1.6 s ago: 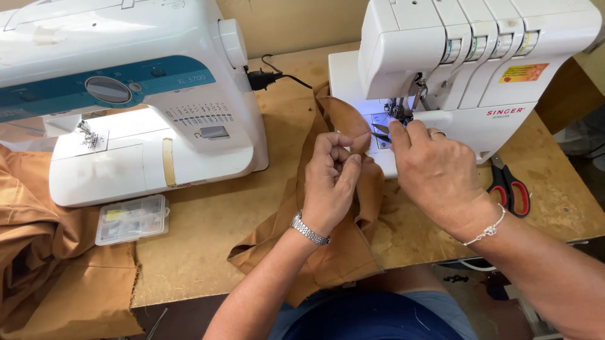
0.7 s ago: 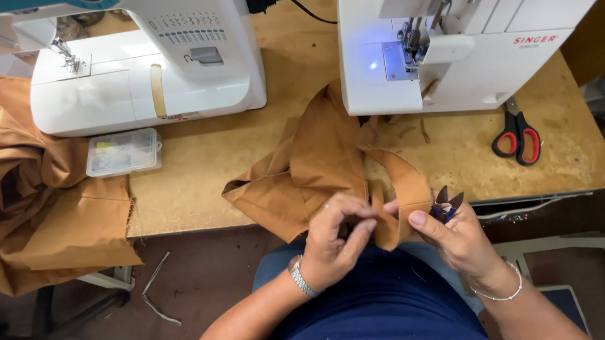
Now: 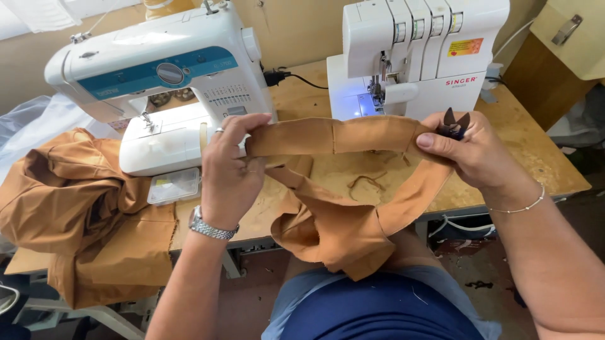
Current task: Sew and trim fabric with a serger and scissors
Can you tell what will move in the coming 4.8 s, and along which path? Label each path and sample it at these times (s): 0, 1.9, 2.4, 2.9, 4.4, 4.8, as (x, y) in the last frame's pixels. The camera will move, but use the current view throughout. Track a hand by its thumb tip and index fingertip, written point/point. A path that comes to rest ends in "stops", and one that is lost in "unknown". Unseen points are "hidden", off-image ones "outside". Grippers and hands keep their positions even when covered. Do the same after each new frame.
long brown fabric strip: (350, 189) (364, 149) (381, 108) (344, 25) (343, 74) (342, 70)
blue thread snips: (453, 129) hidden outside outside (456, 28) (454, 27)
left hand: (248, 165)/(266, 121) (147, 38)/(138, 61) (144, 10)/(164, 54) (220, 77)/(215, 96) (263, 135)/(267, 131) (260, 133)/(266, 127)
right hand: (421, 140)/(416, 143) outside outside (413, 15)/(399, 20) (421, 44)/(420, 42) (421, 44)/(421, 40)

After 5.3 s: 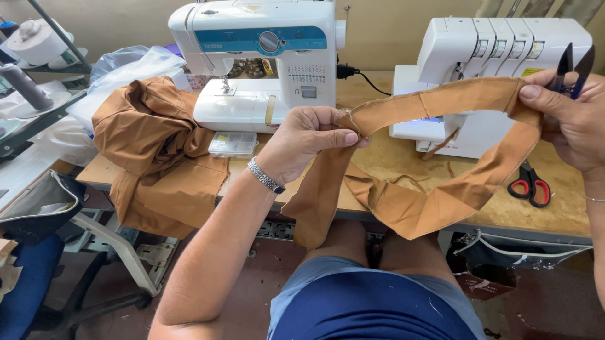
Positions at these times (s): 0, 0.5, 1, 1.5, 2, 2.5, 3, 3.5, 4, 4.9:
long brown fabric strip: (442, 99) (442, 101) (425, 100) (419, 140) stops
blue thread snips: (569, 81) (571, 79) (530, 105) (538, 142) (554, 140) stops
left hand: (357, 137)/(360, 132) (357, 133)/(363, 130) (314, 97)/(317, 102) (335, 143)/(338, 149) (335, 145)/(342, 144) (339, 154)/(357, 144) (339, 157)/(354, 148) (341, 157)/(359, 149) (345, 154)/(358, 147) (347, 154)/(360, 149)
right hand: (524, 89)/(521, 88) (523, 91)/(525, 84) (486, 128)/(479, 103) (488, 150)/(488, 142) (499, 146)/(501, 139) (512, 133)/(519, 129) stops

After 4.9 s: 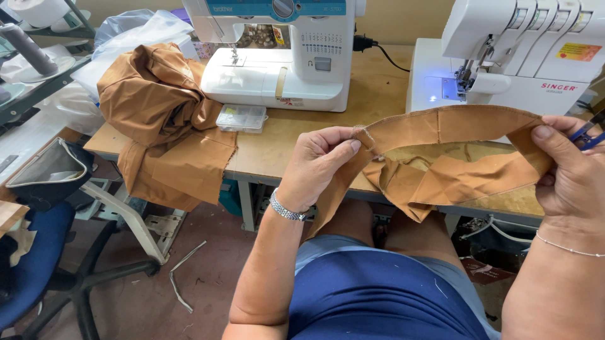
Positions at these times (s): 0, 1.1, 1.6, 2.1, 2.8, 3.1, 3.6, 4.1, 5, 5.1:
long brown fabric strip: (440, 127) (441, 126) (441, 126) (447, 134) (445, 172) (443, 170) (427, 182) (438, 182) (416, 152) (409, 147)
blue thread snips: (588, 135) (587, 135) (587, 135) (596, 134) (602, 134) (596, 130) (488, 136) outside (577, 129) (570, 130)
left hand: (357, 142)/(371, 137) (358, 142)/(371, 137) (360, 142)/(372, 135) (365, 154)/(368, 147) (362, 164)/(360, 142) (368, 157)/(360, 138) (399, 191)/(399, 169) (342, 213)/(335, 217) (347, 153)/(318, 169) (366, 151)/(334, 164)
right hand: (538, 127)/(547, 124) (538, 127)/(543, 125) (538, 127)/(545, 126) (551, 124)/(558, 122) (548, 123)/(549, 121) (538, 125)/(539, 122) (451, 140)/(452, 145) (587, 104)/(589, 118) unknown

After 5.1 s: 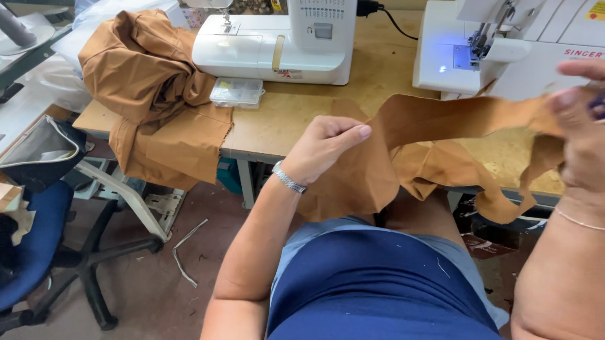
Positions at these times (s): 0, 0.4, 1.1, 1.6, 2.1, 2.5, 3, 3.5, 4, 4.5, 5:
long brown fabric strip: (416, 123) (433, 170) (441, 147) (433, 142) (414, 170) (429, 176) (405, 143) (437, 94) (448, 72) (452, 76) (447, 100)
blue thread snips: (597, 102) (508, 97) outside outside (559, 98) (505, 111) (478, 147) (586, 69) (562, 73) (565, 74) (562, 80)
left hand: (369, 127)/(334, 142) (398, 178)/(396, 165) (291, 161)/(295, 159) (273, 149)/(273, 150) (290, 160)/(292, 166) (393, 158)/(391, 127) (358, 86)/(357, 98) (379, 113)/(379, 92) (386, 114)/(402, 73) (378, 117)/(403, 71) (387, 109)/(381, 81)
right hand: (553, 87)/(560, 70) (474, 97)/(476, 112) (589, 76)/(583, 84) (578, 74)/(580, 89) (512, 103)/(502, 110) (462, 126)/(453, 125) (453, 176)/(422, 142) (539, 75)/(531, 79) (518, 80)/(518, 76) (521, 80)/(523, 83) (520, 90)/(516, 87)

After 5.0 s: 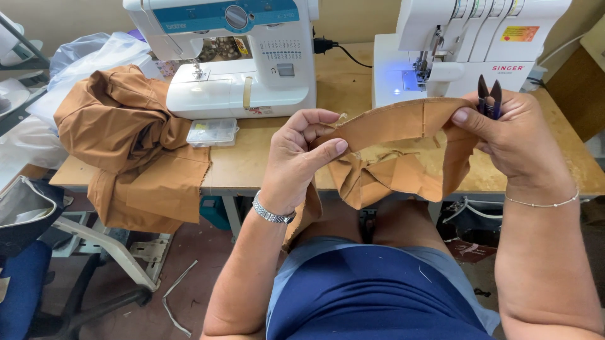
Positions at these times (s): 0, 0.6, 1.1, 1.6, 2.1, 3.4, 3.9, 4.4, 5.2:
long brown fabric strip: (397, 127) (396, 126) (396, 127) (386, 132) (390, 130) hidden (368, 195) (354, 174) (381, 204)
blue thread snips: (489, 101) (488, 103) (489, 103) (491, 108) (494, 115) (540, 44) (446, 177) (426, 166) (463, 172)
left hand: (345, 143)/(336, 119) (343, 143)/(337, 128) (345, 144)/(334, 138) (331, 135)/(338, 126) (324, 135)/(331, 131) unknown
right hand: (458, 112)/(454, 109) (457, 114)/(454, 110) (459, 113)/(454, 112) (459, 122)/(453, 121) (459, 106)/(460, 110) (497, 24)/(521, 41) (422, 166)/(411, 165) (390, 163)/(394, 163) (557, 199)/(566, 192)

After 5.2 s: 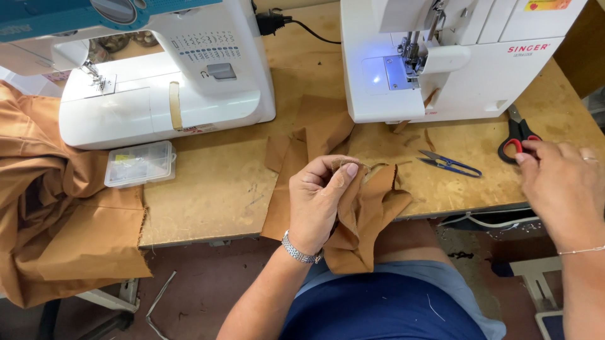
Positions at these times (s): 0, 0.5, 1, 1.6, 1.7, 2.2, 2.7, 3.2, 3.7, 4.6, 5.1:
scissors with red and black handles: (518, 135) (533, 150) (565, 197) (415, 178) (417, 178) (425, 180) (411, 183) (415, 182) (406, 182) (402, 182) (399, 182)
left hand: (352, 167)/(355, 164) (355, 167)/(359, 163) (366, 168)/(370, 159) (368, 172)/(374, 169) (365, 171)/(371, 171) (373, 173)/(376, 175) (370, 177)/(373, 180) (361, 171)/(367, 174) stops
right hand: (523, 154)/(530, 147) (523, 165)/(533, 144) (531, 230)/(546, 174) (417, 197)/(429, 158) (418, 191)/(430, 158) (419, 183)/(439, 169) (408, 202)/(430, 161) (413, 195)/(441, 166) (405, 203)/(425, 162) (406, 196)/(425, 164) (400, 196)/(428, 169)

